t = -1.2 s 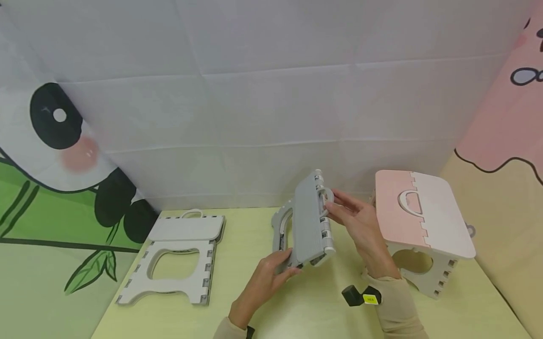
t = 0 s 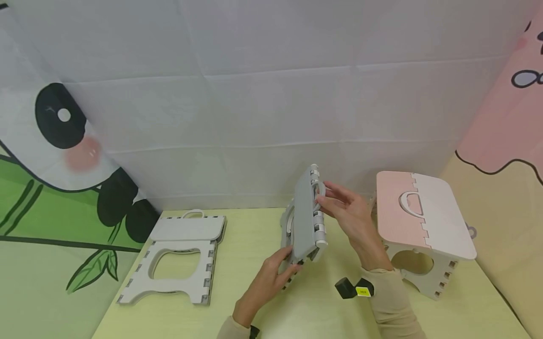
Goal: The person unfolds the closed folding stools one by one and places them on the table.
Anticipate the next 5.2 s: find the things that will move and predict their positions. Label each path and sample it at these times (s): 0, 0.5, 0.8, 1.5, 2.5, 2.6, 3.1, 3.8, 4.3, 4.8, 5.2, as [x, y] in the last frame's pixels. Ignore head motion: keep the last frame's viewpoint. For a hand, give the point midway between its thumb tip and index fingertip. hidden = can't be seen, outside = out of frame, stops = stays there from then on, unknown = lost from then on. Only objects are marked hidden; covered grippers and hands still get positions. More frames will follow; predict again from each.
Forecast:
right hand: [313, 191] [308, 189] [306, 188] [303, 186] [297, 184] [297, 184] [293, 184] [291, 189] [297, 192] [302, 200] [302, 206]

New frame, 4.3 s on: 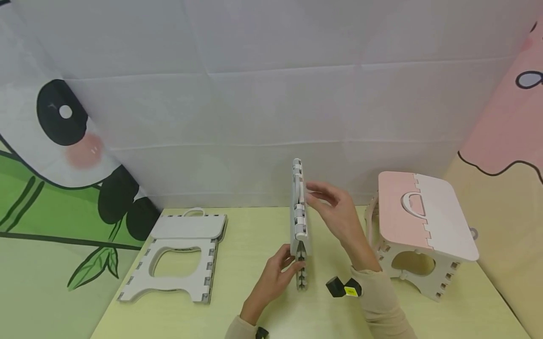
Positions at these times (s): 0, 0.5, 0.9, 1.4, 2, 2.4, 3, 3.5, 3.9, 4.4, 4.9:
right hand: [299, 192] [304, 200] [304, 206] [304, 214] [306, 222] [306, 229] [305, 238] [301, 247] [299, 251] [298, 255] [297, 257]

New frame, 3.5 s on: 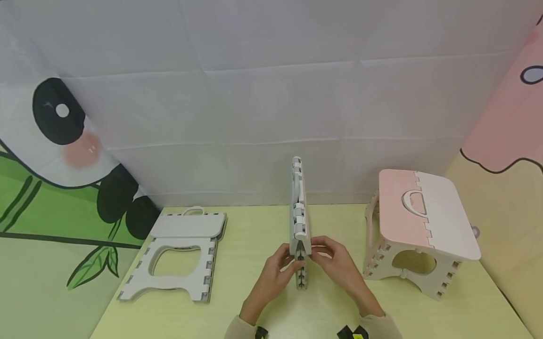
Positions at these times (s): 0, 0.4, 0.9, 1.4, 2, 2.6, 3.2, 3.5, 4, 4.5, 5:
right hand: [301, 246] [299, 250] [297, 254] [296, 256] [295, 256] [294, 256] [296, 257] [299, 257] [304, 256] [307, 255] [308, 255]

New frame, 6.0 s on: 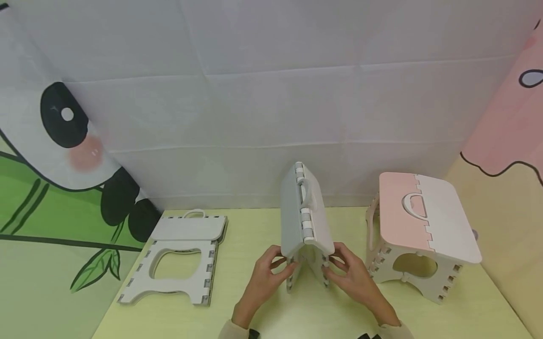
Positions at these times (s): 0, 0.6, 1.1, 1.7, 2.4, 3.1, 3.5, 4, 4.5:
left hand: [286, 257] [283, 256] [281, 256] [279, 257] [278, 255] [278, 254] [277, 255] [273, 249] [270, 241]
right hand: [315, 257] [317, 257] [319, 256] [322, 256] [323, 256] [322, 255] [321, 254] [325, 247] [327, 239]

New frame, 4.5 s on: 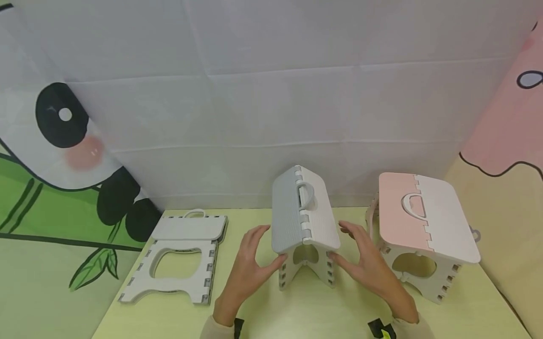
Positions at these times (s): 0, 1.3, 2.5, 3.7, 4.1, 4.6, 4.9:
left hand: [270, 241] [288, 241] [287, 242] [291, 242] [293, 241] stops
right hand: [327, 239] [316, 241] [316, 243] [321, 242] stops

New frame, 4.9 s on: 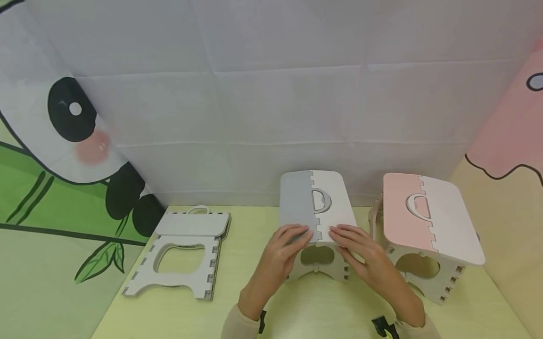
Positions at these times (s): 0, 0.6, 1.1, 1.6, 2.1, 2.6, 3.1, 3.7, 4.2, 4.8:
left hand: [300, 240] [302, 240] [295, 240] [285, 241] [273, 243] [261, 245] [251, 247] [239, 250] [231, 252] [220, 255]
right hand: [326, 243] [324, 242] [317, 241] [305, 243] [292, 244] [279, 246] [267, 248] [253, 253] [244, 259] [237, 264]

